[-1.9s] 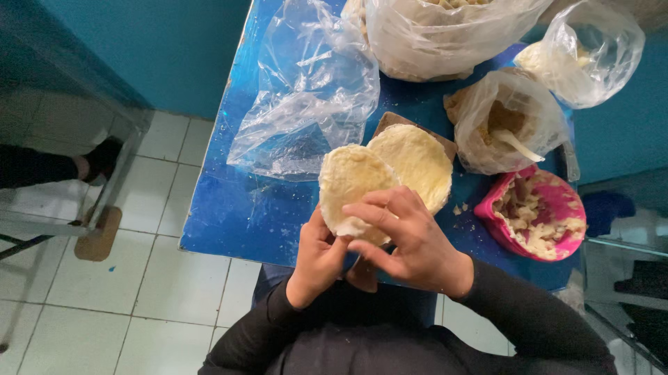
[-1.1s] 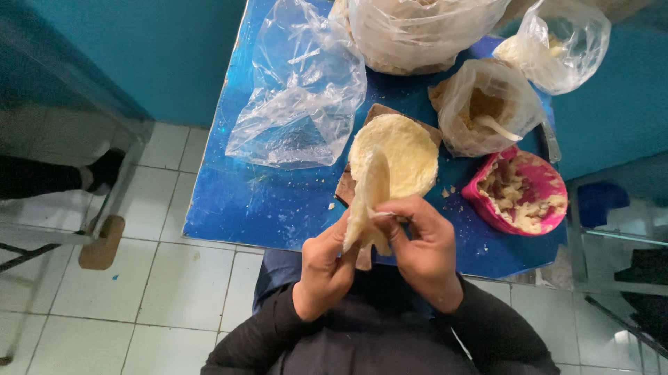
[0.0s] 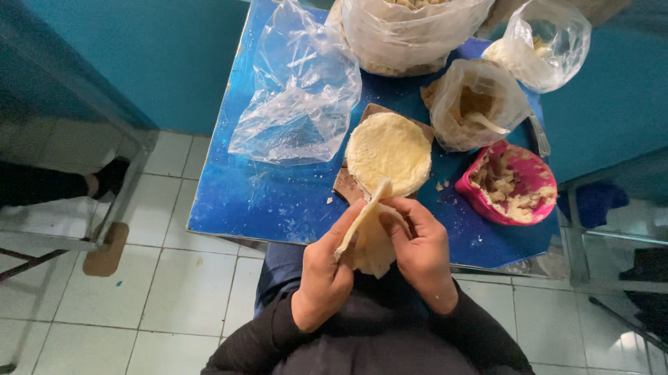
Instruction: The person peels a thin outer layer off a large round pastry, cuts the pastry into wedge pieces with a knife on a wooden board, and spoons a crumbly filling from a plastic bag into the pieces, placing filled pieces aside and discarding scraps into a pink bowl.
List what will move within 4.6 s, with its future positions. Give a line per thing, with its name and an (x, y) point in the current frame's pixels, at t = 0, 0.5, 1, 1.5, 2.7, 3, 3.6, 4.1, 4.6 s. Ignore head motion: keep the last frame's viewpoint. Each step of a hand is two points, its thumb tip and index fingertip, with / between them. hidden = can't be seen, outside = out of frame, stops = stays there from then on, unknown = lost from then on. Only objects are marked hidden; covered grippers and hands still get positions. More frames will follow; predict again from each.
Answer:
thin bunch of round pastry wrappers: (365, 227) (351, 213) (301, 194) (289, 189) (350, 195) (359, 197) (366, 200) (367, 237) (319, 185)
single thin pastry wrapper: hidden (396, 221) (414, 212) (396, 142) hidden hidden hidden hidden hidden
single thin pastry wrapper: hidden hidden hidden hidden hidden hidden hidden (395, 223) (435, 178)
left hand: (342, 247)/(358, 203) (320, 226)/(323, 203) (269, 202)/(268, 177) (261, 202)/(264, 181) (313, 204)/(337, 180) (369, 237)/(339, 181) (358, 227)/(351, 188) (357, 227)/(362, 198) (274, 192)/(285, 166)
right hand: (387, 220)/(387, 207) (416, 213)/(406, 209) (458, 197)/(435, 188) (402, 171)/(379, 145) (376, 250)/(367, 235) (385, 231)/(385, 225) (362, 271)/(365, 211) (412, 207)/(392, 206) (469, 153)/(443, 143)

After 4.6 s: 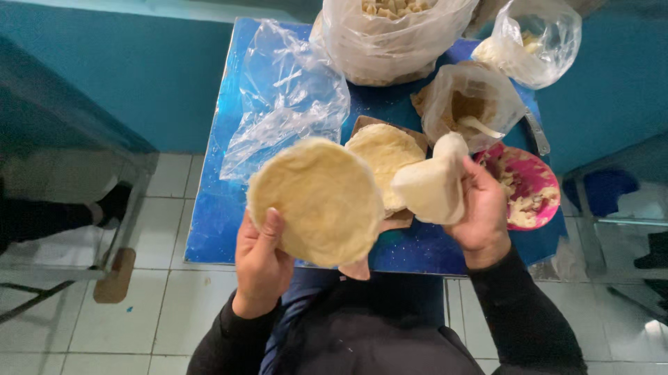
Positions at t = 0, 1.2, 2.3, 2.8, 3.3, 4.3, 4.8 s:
thin bunch of round pastry wrappers: (316, 202) (357, 136) (369, 145) (370, 147) (372, 151) (352, 159) (315, 116)
single thin pastry wrapper: hidden hidden hidden hidden hidden (418, 134) (388, 155)
left hand: (271, 214)/(281, 186) (319, 144)/(342, 129) (365, 188)/(361, 139) (370, 193)/(361, 141) (371, 188)/(361, 138) (325, 165)/(339, 132) (290, 138)/(289, 109)
right hand: (467, 156)/(440, 147) (374, 194)/(368, 176) (378, 191)/(375, 176) (379, 185)/(378, 177) (384, 184)/(386, 177) (453, 106)/(436, 96) (388, 190)/(370, 169)

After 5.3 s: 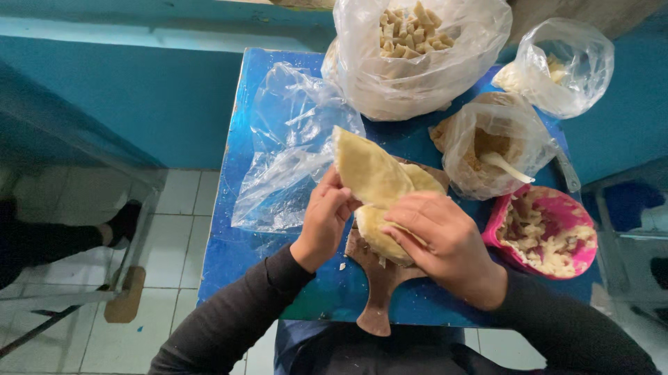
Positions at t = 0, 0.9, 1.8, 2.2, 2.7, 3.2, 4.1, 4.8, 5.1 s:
thin bunch of round pastry wrappers: (369, 171) (391, 203) (329, 186) (335, 182) (387, 182) (391, 178) (376, 196) (327, 162) (369, 176)
single thin pastry wrapper: hidden hidden hidden hidden hidden hidden (441, 171) (402, 198) hidden
left hand: (346, 192)/(361, 160) (377, 216)/(385, 181) (305, 182)/(306, 151) (313, 182)/(316, 152) (361, 212)/(371, 173) (373, 215)/(384, 181) (334, 189)/(342, 158) (295, 181)/(299, 135) (339, 198)/(346, 154)
right hand: (389, 236)/(388, 215) (428, 155)/(424, 162) (395, 200)/(404, 195) (376, 234)/(386, 219) (383, 218)/(392, 199) (391, 208)/(393, 196) (488, 145)/(472, 140) (387, 217)/(380, 208) (390, 218)/(396, 206)

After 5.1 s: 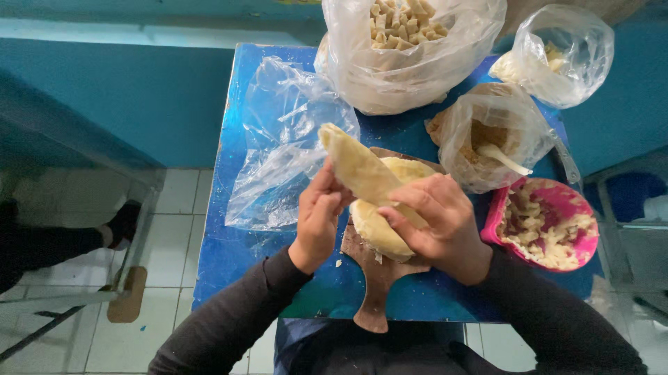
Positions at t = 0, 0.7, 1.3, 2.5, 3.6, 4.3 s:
thin bunch of round pastry wrappers: (365, 172) (386, 181) (377, 168) (342, 179) (340, 170) (373, 196)
left hand: (336, 195)/(343, 150) (361, 196)/(375, 169) (368, 191)/(364, 165) (289, 168)/(308, 158) (324, 178)/(340, 167) (358, 196)/(368, 205)
right hand: (387, 214)/(393, 201) (412, 173)/(405, 170) (428, 156)/(418, 157) (452, 141)/(433, 133) (391, 239)/(391, 203) (404, 198)/(388, 175)

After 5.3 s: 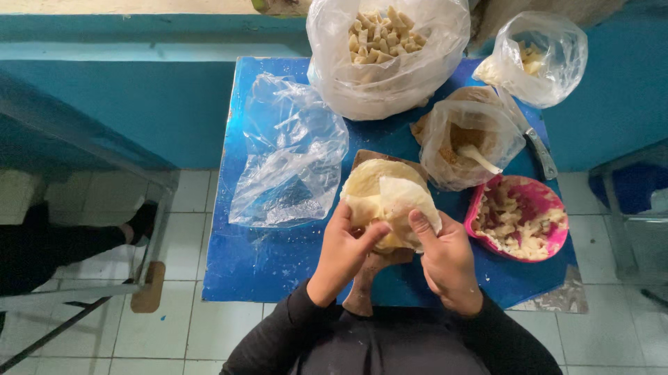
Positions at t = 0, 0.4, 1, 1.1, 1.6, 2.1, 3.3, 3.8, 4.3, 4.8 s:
thin bunch of round pastry wrappers: (386, 208) (390, 218) (373, 213) (364, 214) (303, 208) (326, 217) (379, 197) stops
single thin pastry wrapper: hidden (409, 218) (414, 211) (413, 212) (416, 150) (386, 198) hidden hidden hidden hidden
left hand: (382, 228)/(371, 203) (380, 224)/(378, 213) (351, 214)/(361, 195) (343, 211)/(358, 194) (294, 208)/(287, 191) (326, 219)/(324, 196) (365, 201)/(359, 167) (372, 199)/(362, 159) (371, 202)/(359, 170) (361, 201)/(353, 169)
right hand: (415, 213)/(402, 206) (424, 211)/(409, 202) (434, 202)/(412, 191) (437, 201)/(416, 189) (420, 200)/(407, 169) (382, 249)/(382, 199) (381, 220)/(390, 206) (392, 213)/(393, 203) (382, 217)/(387, 203) (388, 219)/(393, 194)

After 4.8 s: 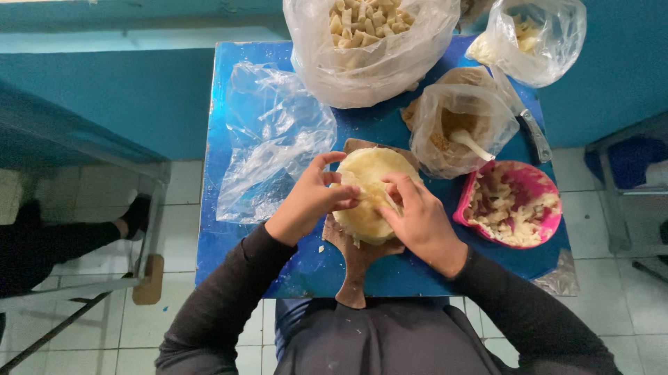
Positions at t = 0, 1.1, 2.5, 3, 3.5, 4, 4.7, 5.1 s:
thick stack of round pastry wrappers: (375, 194) (375, 194) (376, 193) (371, 198) (389, 177) (374, 190) (380, 194) (380, 194)
kitchen knife: (526, 121) (526, 121) (530, 119) (575, 146) (585, 154) (437, 193) (387, 184) (391, 194)
left hand: (353, 190)/(345, 157) (379, 160)/(377, 157) (381, 186)/(376, 161) (380, 192)/(386, 165) (374, 163)/(378, 153) (360, 218)/(324, 178) (358, 190)/(381, 152) (357, 201)/(370, 180)
right hand: (381, 207)/(386, 182) (391, 246)/(380, 227) (534, 147)/(545, 136) (569, 181)/(578, 176) (570, 200)/(579, 193) (451, 228)/(458, 210) (408, 219)/(403, 187) (409, 226)/(406, 193)

